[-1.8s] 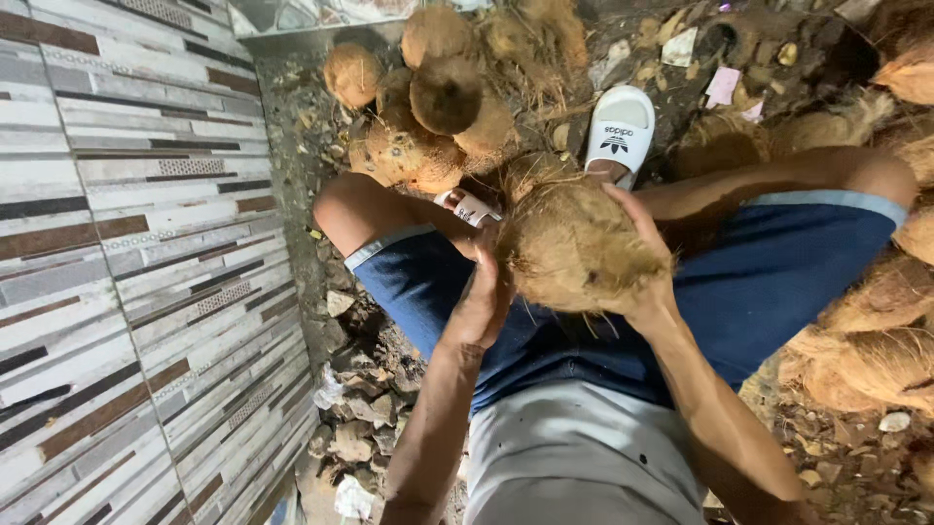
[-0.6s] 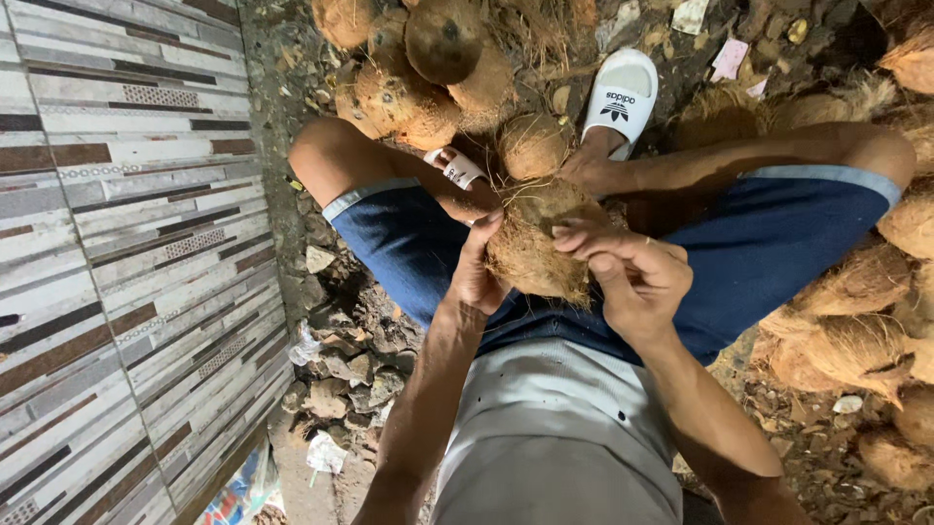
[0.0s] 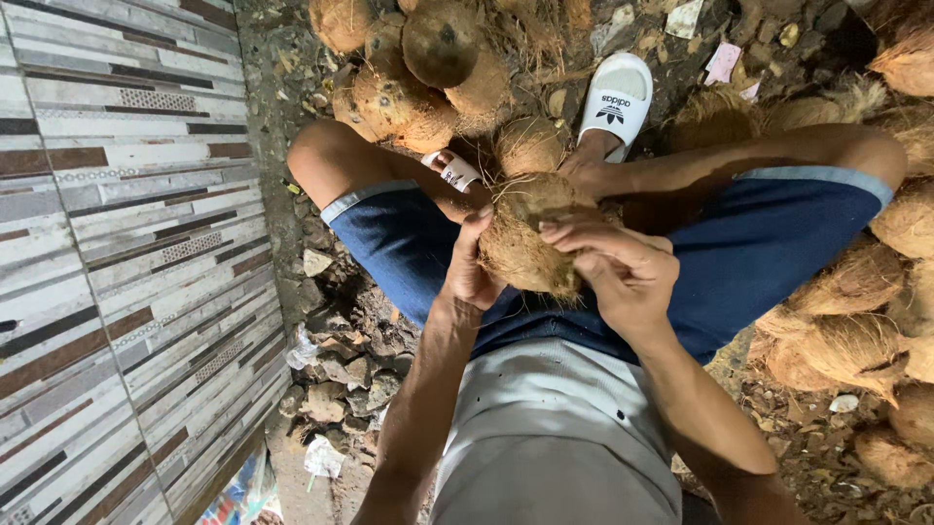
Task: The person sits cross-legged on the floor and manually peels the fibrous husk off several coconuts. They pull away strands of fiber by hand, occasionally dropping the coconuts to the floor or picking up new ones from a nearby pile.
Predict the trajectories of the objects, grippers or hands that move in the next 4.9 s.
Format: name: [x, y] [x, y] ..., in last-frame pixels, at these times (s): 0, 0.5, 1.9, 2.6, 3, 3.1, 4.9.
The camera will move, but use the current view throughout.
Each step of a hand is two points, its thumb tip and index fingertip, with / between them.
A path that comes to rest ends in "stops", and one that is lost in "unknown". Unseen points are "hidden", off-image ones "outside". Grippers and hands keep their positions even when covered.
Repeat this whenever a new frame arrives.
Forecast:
brown fibrous coconut: [536, 233] [544, 238] [518, 226] [545, 203] [527, 186] [518, 168] [474, 190]
left hand: [495, 212]/[513, 204] [502, 215]/[517, 203] [458, 213]/[492, 206] [463, 230]/[498, 175] [475, 161]/[504, 158] [465, 146]/[497, 143] [442, 189]/[459, 190]
right hand: [577, 257]/[561, 252] [625, 207]/[600, 234] [742, 159]/[716, 170] [642, 170]/[609, 151] [617, 151]/[590, 150] [623, 134]/[594, 130] [478, 68]/outside

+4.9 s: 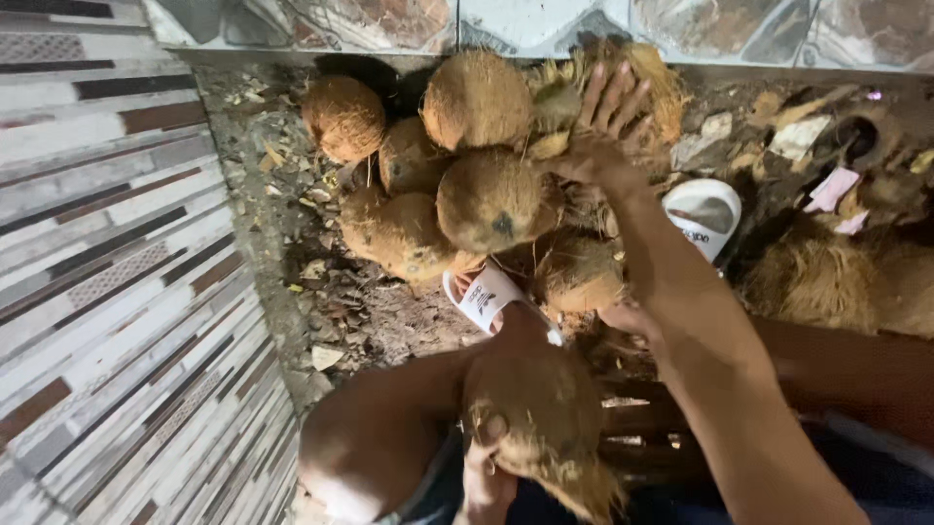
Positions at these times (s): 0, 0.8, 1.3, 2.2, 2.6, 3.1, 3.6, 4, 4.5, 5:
brown fibrous coconut: [534, 408] outside outside [626, 517] [624, 511] [617, 497] [612, 491] [604, 486] [606, 490] [584, 477]
left hand: [500, 429]/[511, 382] [530, 522]/[576, 455] outside/[602, 463] [606, 510]/[604, 450] [606, 505]/[604, 442] [604, 485]/[600, 425] [590, 491]/[583, 423] [589, 477]/[585, 417] [580, 484]/[584, 426] [515, 487]/[550, 429]
right hand: [526, 179]/[603, 76] outside outside outside outside outside outside outside outside outside

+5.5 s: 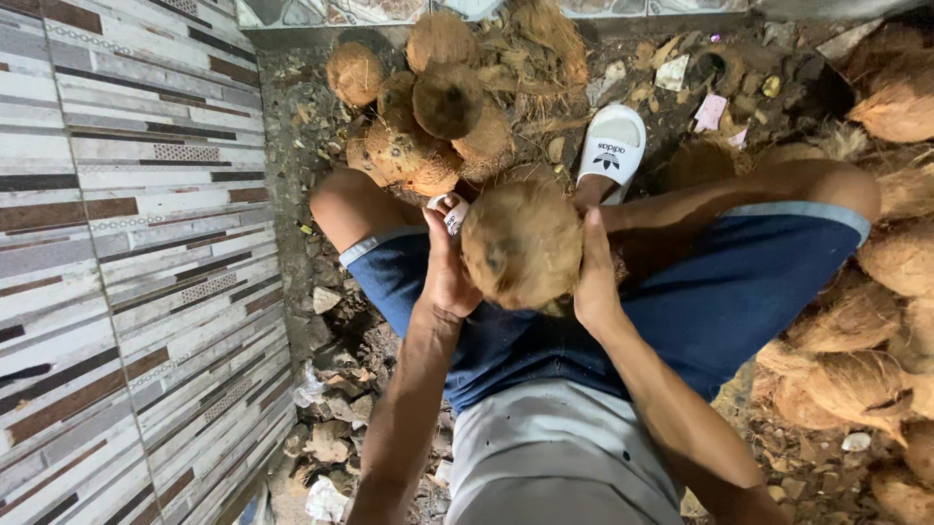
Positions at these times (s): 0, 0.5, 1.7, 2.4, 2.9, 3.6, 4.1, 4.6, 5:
brown fibrous coconut: [521, 244] [500, 194] [515, 333] [496, 337] [494, 202] [556, 222] [547, 287] [534, 283] [543, 286]
tuft of coconut husk fiber: hidden hidden hidden hidden hidden hidden [564, 228] [565, 239] [571, 245]
left hand: [432, 217]/[500, 203] [454, 176]/[466, 162] [520, 261]/[514, 262] [495, 291]/[495, 292] [449, 173]/[464, 179] [451, 228]/[497, 206] [483, 249]/[540, 255] [483, 261]/[517, 256] [495, 271]/[527, 262]
right hand: [585, 213]/[571, 192] [567, 167]/[561, 158] [481, 82]/[514, 30] [472, 100]/[513, 49] [552, 86]/[561, 71] [576, 279]/[608, 195] [592, 310]/[576, 222] [557, 261]/[575, 229] [593, 246]/[587, 253]

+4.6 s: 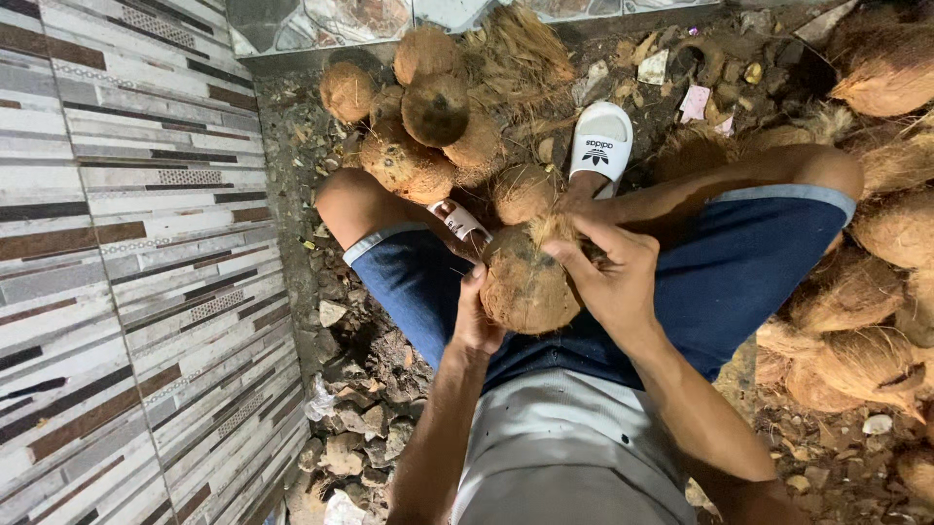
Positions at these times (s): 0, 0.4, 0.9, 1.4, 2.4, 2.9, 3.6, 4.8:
brown fibrous coconut: [531, 279] [540, 282] [539, 288] [535, 281] [539, 282] [539, 279] [425, 214] [509, 245]
tuft of coconut husk fiber: [553, 229] [561, 236] [584, 236] [604, 213] [595, 258] [678, 197] [689, 173] [522, 1]
left hand: [479, 260]/[513, 254] [492, 269]/[523, 260] [484, 273]/[522, 260] [480, 269]/[513, 258] [492, 269]/[516, 255] [482, 274]/[513, 265] [374, 234]/[404, 204] [478, 250]/[485, 243]
right hand: [547, 251]/[562, 219] [582, 235]/[576, 242] [602, 213]/[581, 227] [623, 201]/[600, 218] [548, 264]/[549, 261] [671, 181]/[645, 219] [655, 159]/[657, 171] [514, 1]/[530, 1]

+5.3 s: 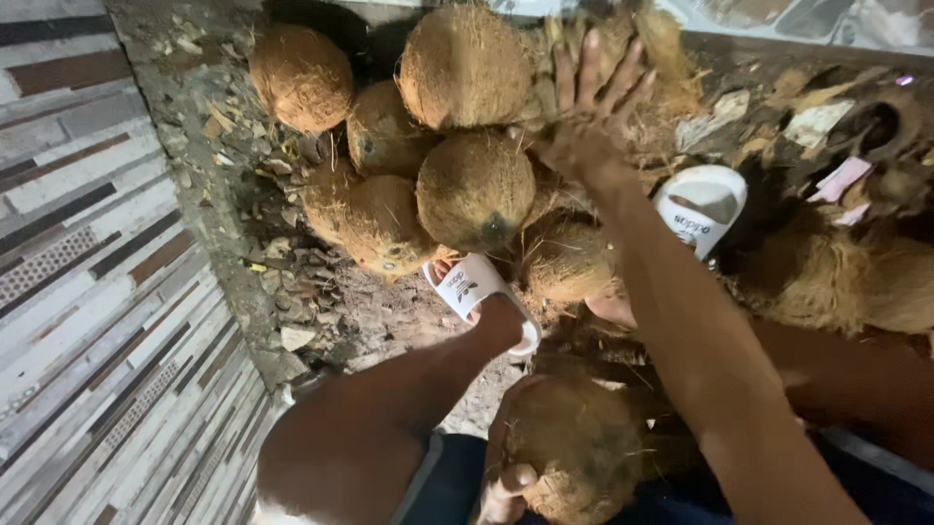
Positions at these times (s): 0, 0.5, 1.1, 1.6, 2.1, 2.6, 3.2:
brown fibrous coconut: [569, 445] [549, 408] [523, 411] [487, 336] [494, 284] [482, 275] [477, 270]
small brown coconut: [568, 260] [568, 260] [565, 258] [514, 239] hidden hidden hidden
left hand: [518, 327]/[520, 315] [509, 442]/[495, 372] [484, 421]/[485, 376] [445, 354]/[447, 325] [474, 290]/[447, 281] [483, 281]/[439, 265] [442, 284]/[431, 275]
right hand: [497, 127]/[560, 27] [534, 166]/[614, 32] [540, 285]/[589, 225] [507, 264]/[546, 233] [492, 284]/[519, 249] [472, 303]/[506, 251] [496, 313]/[531, 263]

